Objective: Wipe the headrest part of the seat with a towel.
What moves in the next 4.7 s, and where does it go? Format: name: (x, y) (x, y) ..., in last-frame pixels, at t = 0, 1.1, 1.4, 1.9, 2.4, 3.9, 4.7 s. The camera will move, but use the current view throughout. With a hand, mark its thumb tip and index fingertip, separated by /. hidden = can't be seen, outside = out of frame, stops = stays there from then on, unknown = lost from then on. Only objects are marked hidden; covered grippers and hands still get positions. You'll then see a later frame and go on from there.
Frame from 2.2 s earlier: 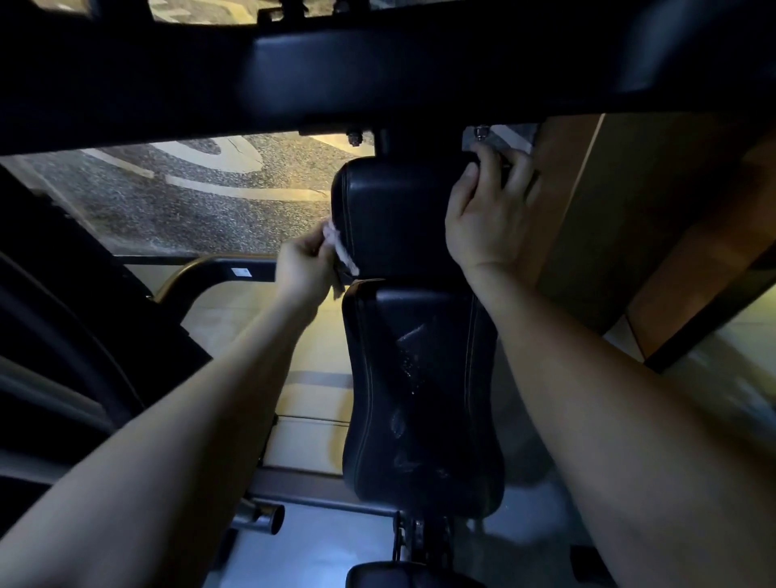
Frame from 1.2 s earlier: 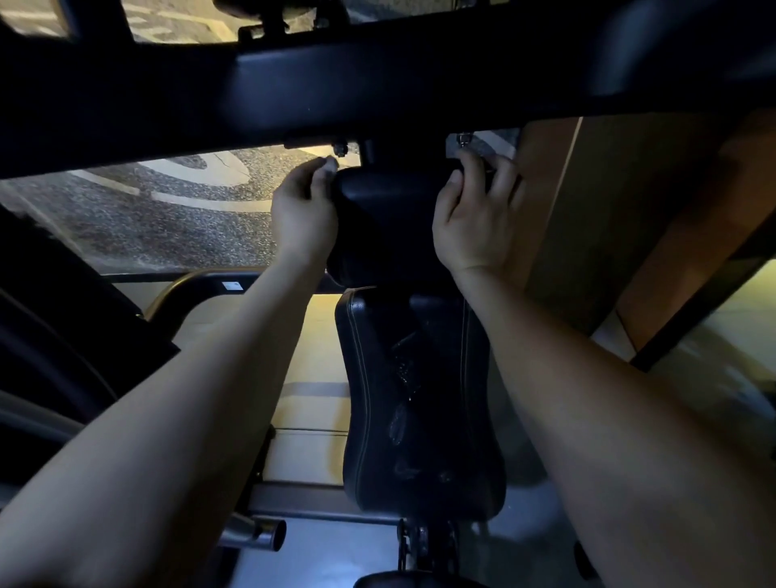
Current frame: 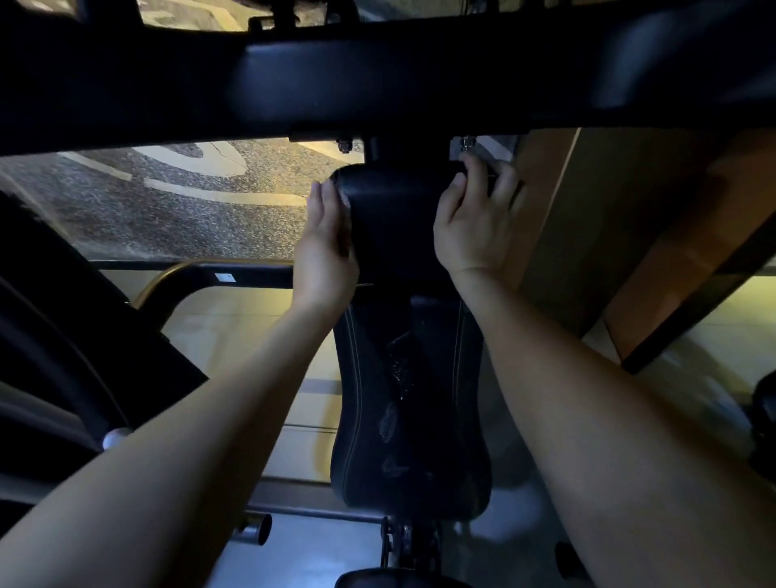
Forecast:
small pale gray towel: hidden (320, 245) (325, 259) (341, 292) (339, 291) (395, 189) (415, 275)
left hand: (337, 239)/(323, 183) (321, 258)/(323, 234) (342, 289)/(343, 254) (345, 287)/(342, 293) (324, 295)/(336, 302) (324, 273)/(326, 227) (367, 289)/(342, 217)
right hand: (465, 176)/(467, 161) (467, 178)/(466, 163) (465, 176)/(466, 159) (457, 228)/(468, 198) (348, 319)/(350, 278) (386, 193)/(387, 201) (416, 283)/(428, 284)

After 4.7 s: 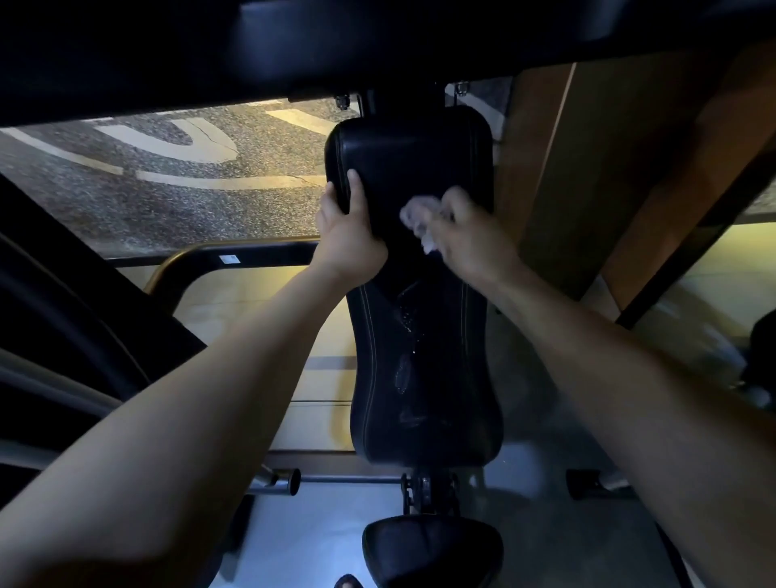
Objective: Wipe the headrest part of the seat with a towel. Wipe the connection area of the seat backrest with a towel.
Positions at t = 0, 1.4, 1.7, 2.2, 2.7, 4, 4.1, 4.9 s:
small pale gray towel: (421, 219) (391, 145) (444, 132) (430, 264) (432, 285) (399, 259) (398, 263) (393, 254)
left hand: (376, 238)/(347, 169) (364, 236)/(347, 173) (359, 242)/(352, 177) (429, 276)/(424, 274) (411, 281)/(421, 291) (370, 287)/(379, 254) (378, 293)/(380, 249) (372, 294)/(375, 241)
right hand: (422, 227)/(433, 227) (394, 174)/(389, 139) (459, 142)/(450, 128) (434, 241)/(427, 240) (437, 285)/(444, 268) (411, 237)/(408, 245) (414, 240)/(415, 243) (402, 277)/(391, 245)

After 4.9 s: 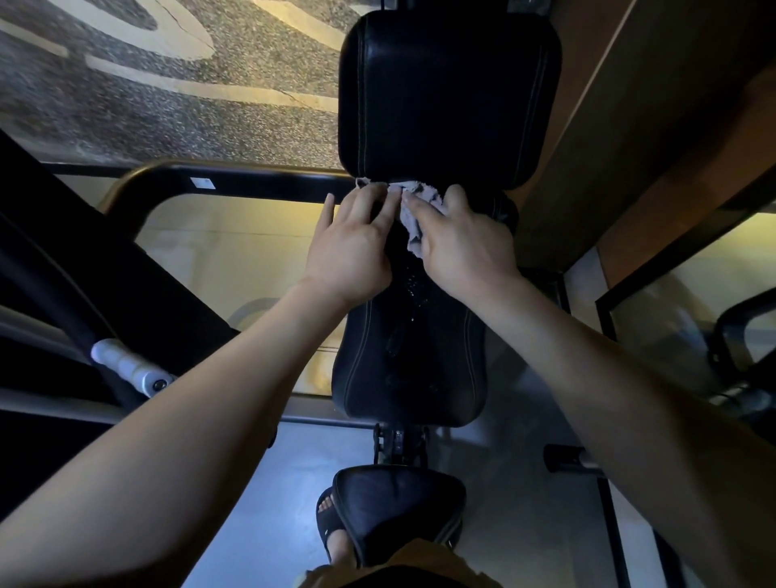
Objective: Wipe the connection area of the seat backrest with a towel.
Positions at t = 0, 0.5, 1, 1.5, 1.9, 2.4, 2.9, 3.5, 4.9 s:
small pale gray towel: (412, 206) (403, 202) (387, 198) (493, 205) (496, 207) (396, 203) (378, 200) (382, 195) (509, 199)
left hand: (382, 252)/(391, 188) (373, 251)/(382, 189) (373, 247)/(369, 201) (466, 264)/(466, 188) (479, 254)/(481, 190) (386, 250)/(374, 191) (372, 260)/(360, 189) (376, 236)/(371, 197) (472, 272)/(481, 199)
right hand: (420, 236)/(411, 195) (408, 226)/(408, 176) (422, 221)/(405, 171) (516, 228)/(500, 177) (503, 228)/(502, 195) (404, 225)/(400, 179) (406, 225)/(396, 193) (405, 213)/(398, 181) (521, 205)/(530, 236)

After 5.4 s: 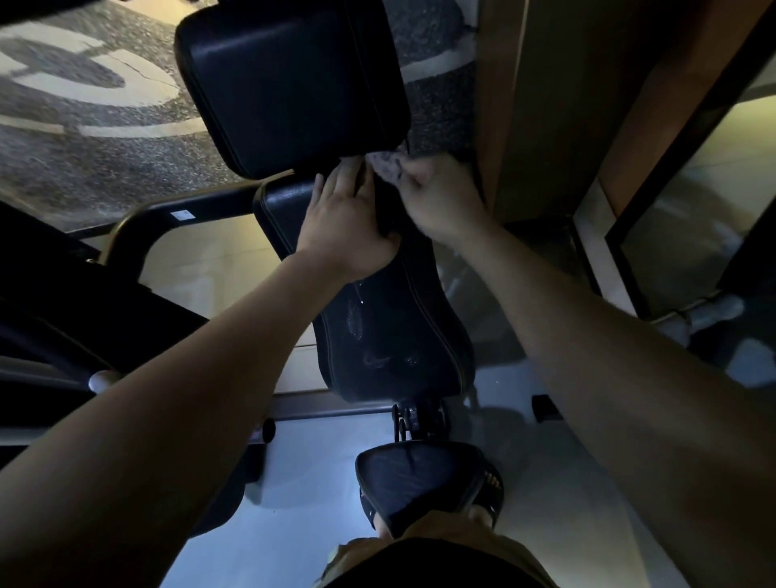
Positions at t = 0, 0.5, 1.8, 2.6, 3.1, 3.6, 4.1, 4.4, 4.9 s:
small pale gray towel: (386, 166) (353, 169) (254, 184) (206, 251) (231, 215) (208, 191) (247, 191) (246, 218) (253, 240)
left hand: (395, 235)/(368, 158) (330, 236)/(335, 172) (234, 246)/(252, 195) (186, 268)/(194, 237) (216, 216)/(236, 229) (202, 190)/(192, 187) (245, 194)/(249, 199) (240, 214)/(240, 223) (252, 234)/(252, 238)
right hand: (406, 173)/(395, 202) (359, 180)/(359, 154) (252, 195)/(265, 186) (207, 238)/(210, 248) (239, 225)/(229, 190) (273, 205)/(274, 205) (298, 176)/(311, 178) (301, 182)/(314, 191) (309, 183)/(318, 170)

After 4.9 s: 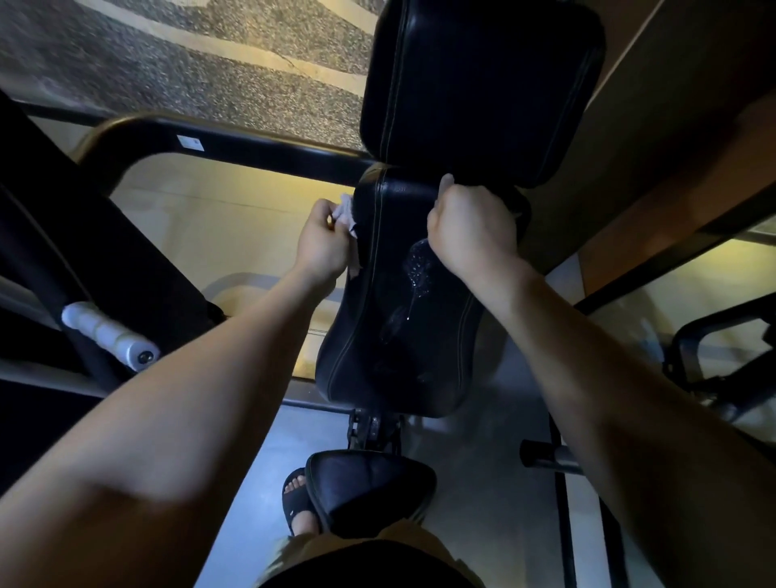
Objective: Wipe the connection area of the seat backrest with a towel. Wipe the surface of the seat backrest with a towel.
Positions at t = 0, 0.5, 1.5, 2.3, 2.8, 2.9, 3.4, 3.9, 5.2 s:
small pale gray towel: (347, 222) (345, 217) (351, 213) (395, 259) (481, 292) (506, 275) (509, 270) (506, 281) (514, 275)
left hand: (348, 215)/(347, 220) (352, 226)/(348, 224) (357, 237)/(354, 207) (394, 272)/(382, 254) (459, 286)/(479, 281) (453, 269)/(465, 260) (400, 251)/(389, 178) (401, 254)/(391, 177) (405, 256)/(391, 176)
right hand: (447, 193)/(449, 181) (454, 200)/(455, 178) (477, 198)/(478, 194) (431, 274)/(423, 242) (482, 294)/(485, 276) (515, 276)/(518, 252) (524, 270)/(520, 253) (503, 295)/(533, 259) (520, 278)/(527, 255)

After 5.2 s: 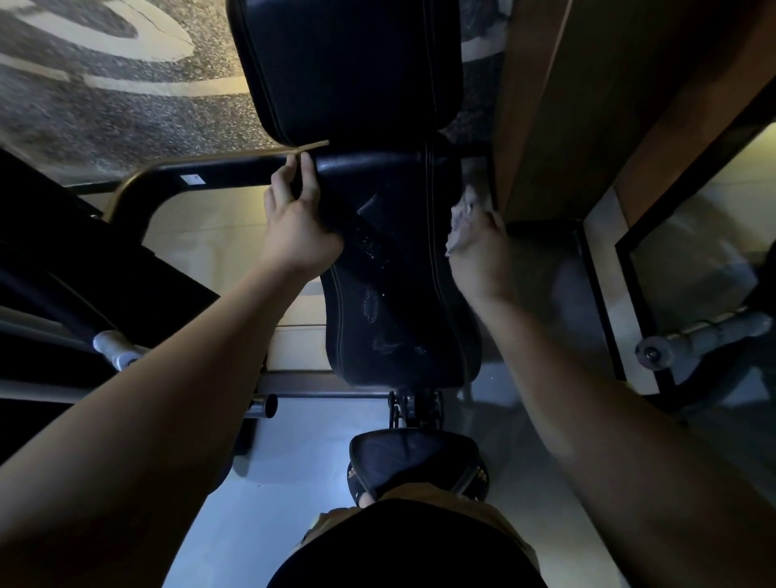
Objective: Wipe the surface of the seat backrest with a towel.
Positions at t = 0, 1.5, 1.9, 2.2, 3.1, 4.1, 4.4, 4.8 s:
small pale gray towel: (462, 221) (387, 187) (374, 204) (378, 188) (377, 188) (352, 204) (353, 224) (343, 231)
left hand: (333, 228)/(299, 155) (312, 229)/(297, 155) (308, 231)/(296, 156) (309, 228)/(298, 157) (312, 228)/(299, 155) (302, 230)/(296, 158) (273, 232)/(281, 166) (294, 256)/(281, 200)
right hand: (466, 222)/(472, 197) (398, 201)/(388, 195) (387, 213)/(371, 194) (395, 195)/(378, 185) (393, 208)/(383, 181) (369, 223)/(341, 199) (376, 238)/(339, 216) (358, 246)/(331, 226)

